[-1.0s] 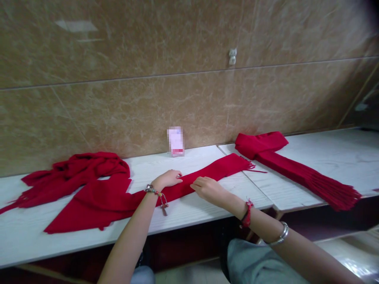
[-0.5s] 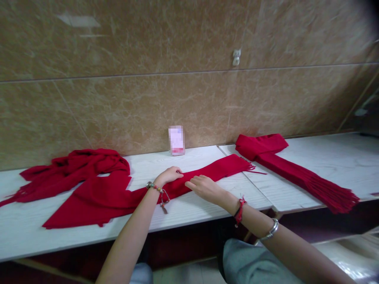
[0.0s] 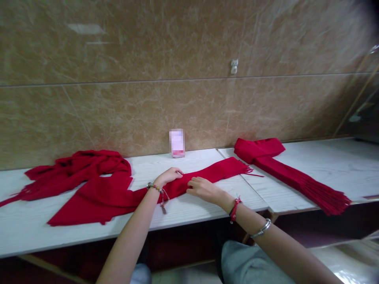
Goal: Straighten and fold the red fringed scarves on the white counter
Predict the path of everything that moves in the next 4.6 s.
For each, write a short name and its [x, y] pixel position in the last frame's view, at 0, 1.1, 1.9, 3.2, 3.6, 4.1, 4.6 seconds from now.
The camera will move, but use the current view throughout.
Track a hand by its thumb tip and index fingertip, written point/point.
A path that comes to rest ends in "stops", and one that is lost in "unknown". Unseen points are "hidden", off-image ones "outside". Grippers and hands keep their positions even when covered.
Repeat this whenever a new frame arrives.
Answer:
red fringed scarf: [173, 189] [194, 158] [193, 174] [165, 185] [168, 186] [165, 188] [164, 188]
left hand: [181, 177]/[184, 177] [210, 136]/[212, 135] [216, 178]/[214, 160] [115, 204]/[123, 185] [122, 200]/[123, 182] [129, 193]/[140, 187] [128, 207]/[142, 197]
right hand: [190, 192]/[190, 193] [222, 147]/[210, 141] [241, 154]/[232, 149] [218, 174]/[214, 167] [203, 188]/[197, 183] [181, 188]/[174, 188] [195, 188]/[184, 187]

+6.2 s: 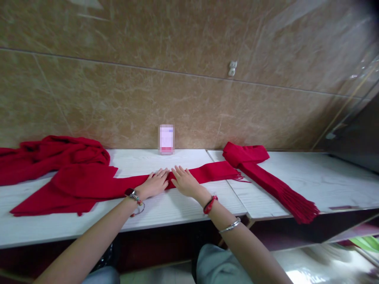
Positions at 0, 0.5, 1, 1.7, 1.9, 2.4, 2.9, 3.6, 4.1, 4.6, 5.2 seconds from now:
red fringed scarf: [139, 184] [140, 184] [139, 184] [151, 184] [154, 183] [151, 184] [153, 183] [147, 184] [152, 183] [159, 169] [162, 178]
left hand: [168, 182]/[170, 173] [168, 183]/[168, 173] [167, 182]/[167, 172] [145, 189]/[147, 179] [148, 186]/[151, 176] [146, 187]/[147, 177] [147, 186]/[148, 175] [159, 175]/[159, 176] [165, 174]/[164, 175] [172, 158]/[174, 157] [225, 150]/[225, 148]
right hand: [172, 181]/[172, 170] [196, 180]/[195, 171] [193, 174]/[192, 164] [187, 182]/[185, 176] [185, 178]/[184, 169] [163, 184]/[162, 175] [179, 183]/[175, 174] [164, 189]/[161, 188] [169, 180]/[167, 180] [176, 170]/[171, 163] [234, 162]/[223, 157]

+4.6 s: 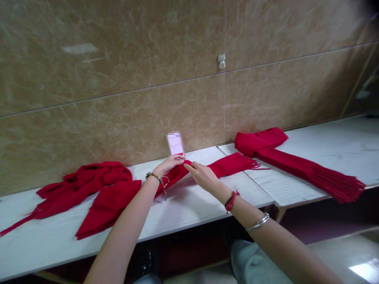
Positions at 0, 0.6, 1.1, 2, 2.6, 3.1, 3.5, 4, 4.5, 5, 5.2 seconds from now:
red fringed scarf: [175, 174] [181, 183] [185, 179] [185, 182] stops
left hand: [185, 162]/[186, 160] [236, 142]/[235, 140] [210, 173]/[219, 160] [213, 167]/[222, 156] [218, 169]/[220, 169] [221, 168]/[222, 166] [219, 168]/[222, 170] [224, 174]/[230, 172] [224, 167]/[231, 164] [221, 170]/[232, 165] [221, 171]/[233, 168]
right hand: [191, 172]/[184, 167] [248, 151]/[235, 150] [248, 158]/[237, 154] [246, 155]/[239, 152] [247, 157]/[239, 157] [245, 155]/[242, 157] [248, 155]/[240, 154] [248, 158]/[241, 156] [252, 155]/[242, 150] [256, 159]/[244, 152] [257, 160]/[244, 154]

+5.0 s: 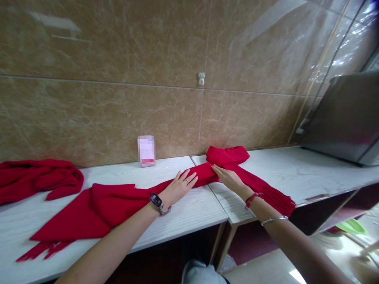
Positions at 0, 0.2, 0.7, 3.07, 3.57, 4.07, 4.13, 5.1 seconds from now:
red fringed scarf: [143, 196] [143, 196] [144, 196] [136, 202] [126, 201] [117, 207] [117, 207] [121, 207]
right hand: [221, 175]/[212, 167] [221, 176]/[211, 168] [211, 173]/[205, 163] [153, 202]/[148, 189] [158, 200]/[156, 189] [159, 196]/[154, 193] [159, 194]/[154, 191] [169, 199]/[160, 196]

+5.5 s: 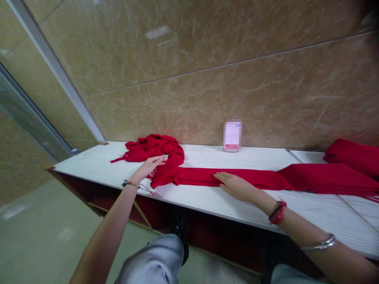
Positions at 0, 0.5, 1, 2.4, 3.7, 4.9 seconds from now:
red fringed scarf: [207, 177] [204, 178] [202, 177] [210, 179] [197, 179] [199, 171]
left hand: [164, 162]/[165, 158] [149, 168]/[151, 165] unknown
right hand: [223, 183]/[214, 176] [225, 183]/[216, 179] [227, 183]/[218, 178] [254, 183]/[239, 177] [259, 192]/[245, 183] [281, 185]/[270, 171]

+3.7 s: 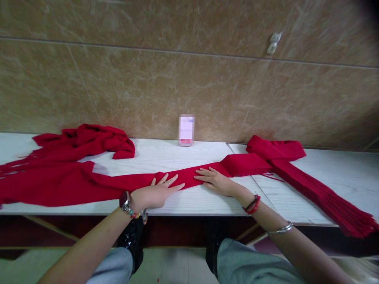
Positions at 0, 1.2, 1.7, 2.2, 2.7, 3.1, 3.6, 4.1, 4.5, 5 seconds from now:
red fringed scarf: [145, 181] [148, 172] [146, 173] [150, 173] [150, 172] [150, 172] [151, 172] [150, 172] [149, 172] [161, 169]
left hand: [163, 196]/[184, 185] [191, 173]/[196, 170] [184, 164]/[198, 161] [208, 175]/[212, 164] [199, 165]/[208, 159] [200, 166]/[211, 165] [196, 165]/[206, 162] [194, 163]/[205, 159] [197, 164]/[208, 160] [231, 171]/[239, 158]
right hand: [204, 184]/[193, 178] [219, 175]/[212, 164] [222, 173]/[215, 168] [224, 166]/[219, 165] [227, 166]/[224, 162] [228, 167]/[225, 164] [231, 165]/[228, 163] [240, 165]/[234, 162] [250, 165]/[243, 157] [257, 161]/[252, 157]

